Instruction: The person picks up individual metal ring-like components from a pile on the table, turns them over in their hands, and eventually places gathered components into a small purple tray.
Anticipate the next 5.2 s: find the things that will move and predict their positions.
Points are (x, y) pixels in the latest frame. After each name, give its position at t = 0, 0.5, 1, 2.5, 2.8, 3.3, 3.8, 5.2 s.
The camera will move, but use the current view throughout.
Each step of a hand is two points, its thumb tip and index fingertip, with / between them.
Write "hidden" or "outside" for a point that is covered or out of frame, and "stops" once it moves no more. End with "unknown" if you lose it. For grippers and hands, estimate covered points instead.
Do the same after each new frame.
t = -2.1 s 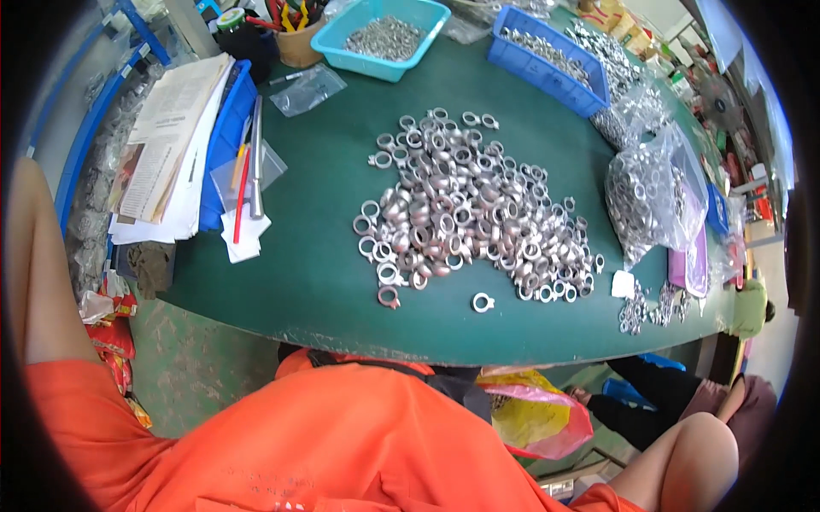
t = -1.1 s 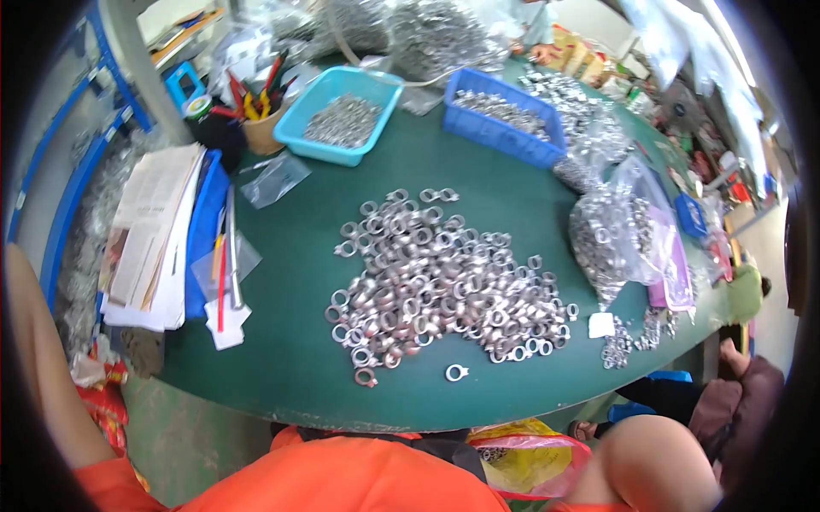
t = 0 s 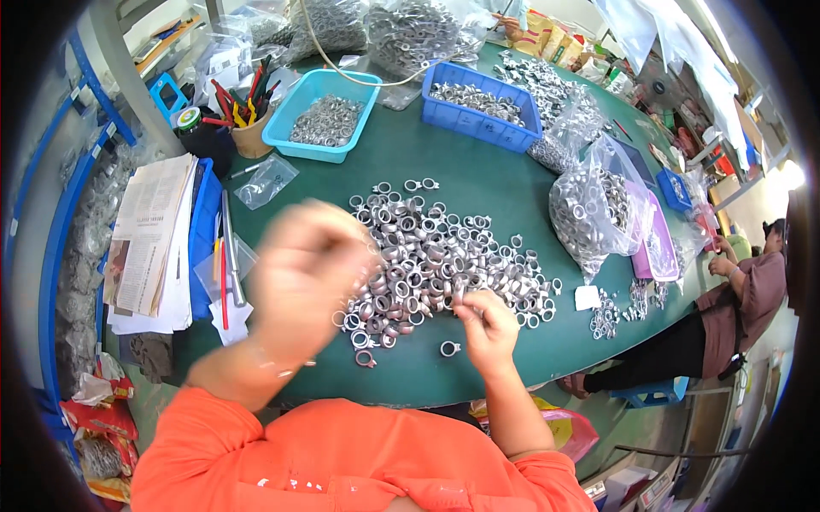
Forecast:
silver metal ring: (455, 302) (443, 325) (433, 356) (408, 371) (393, 351) (388, 358) (389, 358) hidden
silver metal ring: hidden hidden hidden hidden (423, 329) (424, 350) (423, 349) hidden
left hand: (402, 277)/(396, 264) (430, 332)/(434, 318) (417, 342)/(432, 346) (421, 361)/(426, 367) (414, 353)/(415, 351) (409, 357)/(416, 356) (410, 358)/(417, 355) (402, 341)/(405, 338)
right hand: (457, 307)/(460, 301) (447, 341)/(458, 330) (432, 366)/(437, 359) (420, 320)/(425, 311) (420, 341)/(424, 334) (423, 362)/(426, 355) (422, 366)/(429, 350) (416, 321)/(419, 313)

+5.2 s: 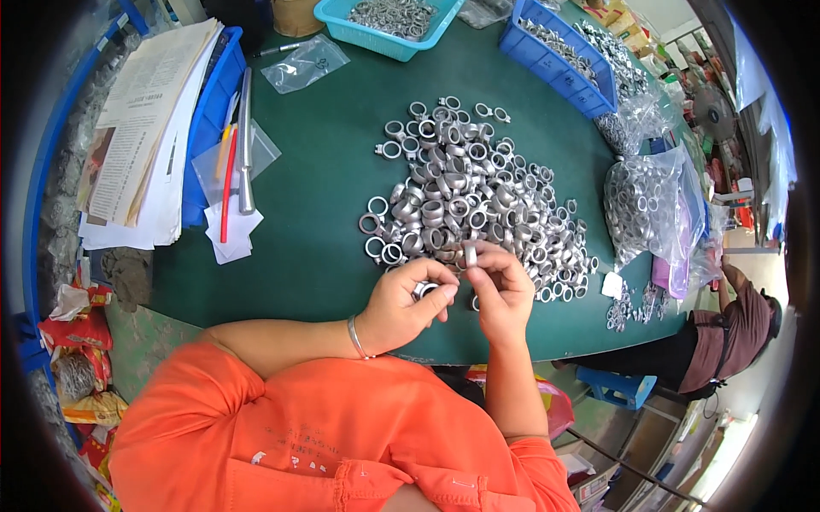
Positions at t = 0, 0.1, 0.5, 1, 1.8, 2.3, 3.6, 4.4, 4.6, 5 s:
silver metal ring: (470, 256) (470, 273) (468, 290) (473, 295) hidden hidden hidden hidden hidden hidden
silver metal ring: hidden hidden hidden hidden (483, 234) (466, 284) hidden hidden hidden hidden
left hand: (451, 291)/(454, 287) (452, 289)/(453, 286) (456, 304)/(459, 298) (455, 295)/(459, 287) (452, 286)/(451, 285) (457, 299)/(457, 292) (443, 277)/(446, 289) (454, 286)/(455, 286) (458, 303)/(458, 294) (452, 300)/(460, 287)
right hand: (469, 270)/(476, 262) (472, 287)/(485, 271) (470, 300)/(472, 270) (467, 302)/(480, 284) (481, 245)/(489, 241) (478, 290)/(473, 280) (483, 279)/(486, 275) (481, 285)/(482, 273) (484, 287)/(489, 261) (469, 306)/(488, 277)

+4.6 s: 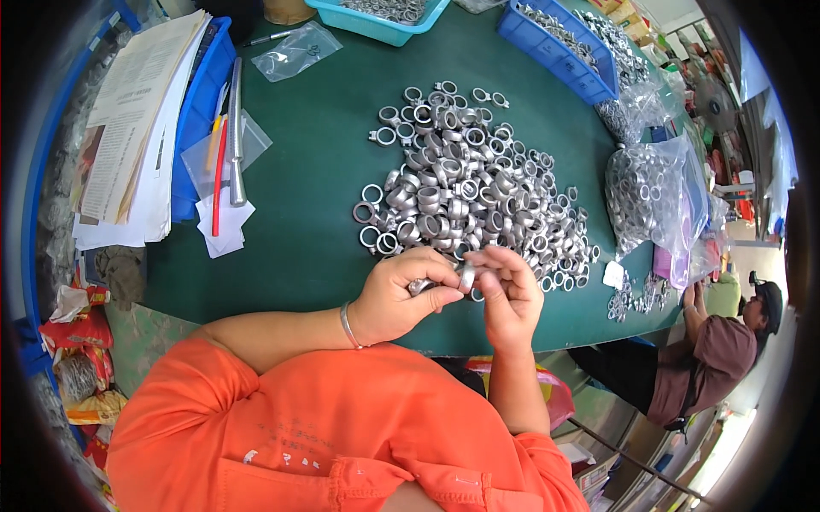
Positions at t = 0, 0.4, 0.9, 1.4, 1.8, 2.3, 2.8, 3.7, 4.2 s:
silver metal ring: (466, 278) (476, 279) (434, 286) hidden hidden hidden hidden hidden hidden
silver metal ring: hidden hidden hidden hidden hidden hidden (467, 225) (468, 276) hidden
handful of silver metal rings: (419, 285) (418, 282) (423, 286) (417, 271) (417, 281) (426, 277) (418, 268) (420, 290) (426, 299)
left hand: (456, 294)/(456, 285) (450, 291)/(458, 278) (443, 258)/(452, 274) (453, 280)/(455, 268) (452, 289)/(456, 279) (442, 264)/(456, 259) (448, 270)/(453, 262) (454, 285)/(456, 275) (449, 264)/(458, 281)
right hand: (483, 277)/(488, 251) (467, 297)/(487, 267) (471, 219)/(480, 217) (464, 275)/(468, 271) (460, 288)/(477, 262) (471, 247)/(478, 245) (470, 236)/(477, 220) (473, 283)/(476, 261) (484, 253)/(480, 244)

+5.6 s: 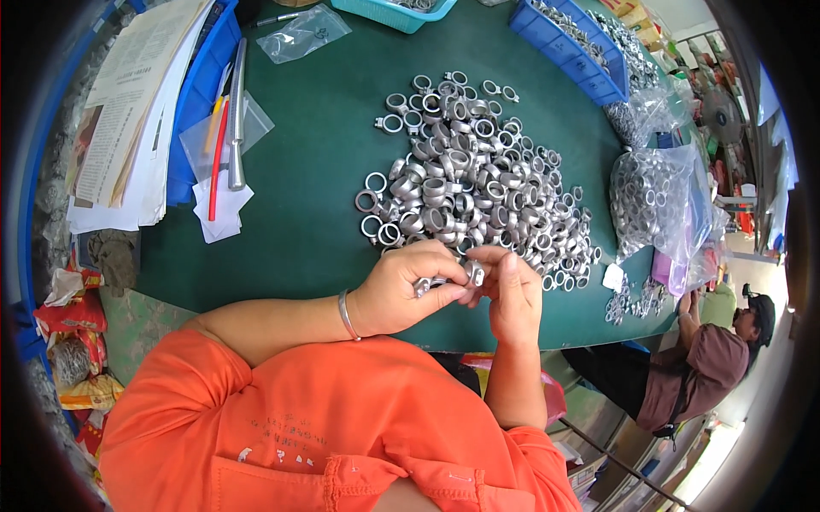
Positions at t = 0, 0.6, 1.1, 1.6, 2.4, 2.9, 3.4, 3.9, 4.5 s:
handful of silver metal rings: (425, 285) (433, 302) (535, 405) hidden hidden hidden hidden hidden hidden
silver metal ring: (478, 287) (478, 287) (478, 287) (478, 287) (471, 306) (479, 309) (457, 298) (455, 290) (455, 290)
silver metal ring: hidden hidden (483, 261) (483, 261) (483, 261) (483, 261) (483, 261) (481, 288) (484, 290)
left hand: (458, 290)/(461, 281) (460, 283)/(469, 282) (484, 286)/(492, 284) (457, 262)/(463, 257) (461, 318)/(466, 314) (458, 308)/(461, 302) (449, 300)/(459, 280) (447, 295)/(463, 268) (451, 291)/(467, 269)
right hand: (493, 262)/(474, 251) (490, 258)/(448, 236) (554, 404)/(552, 396) (510, 332)/(522, 323) (493, 312)/(485, 298) (489, 326)/(501, 302) (475, 306)/(484, 299) (484, 298)/(481, 293) (487, 301)/(483, 294)

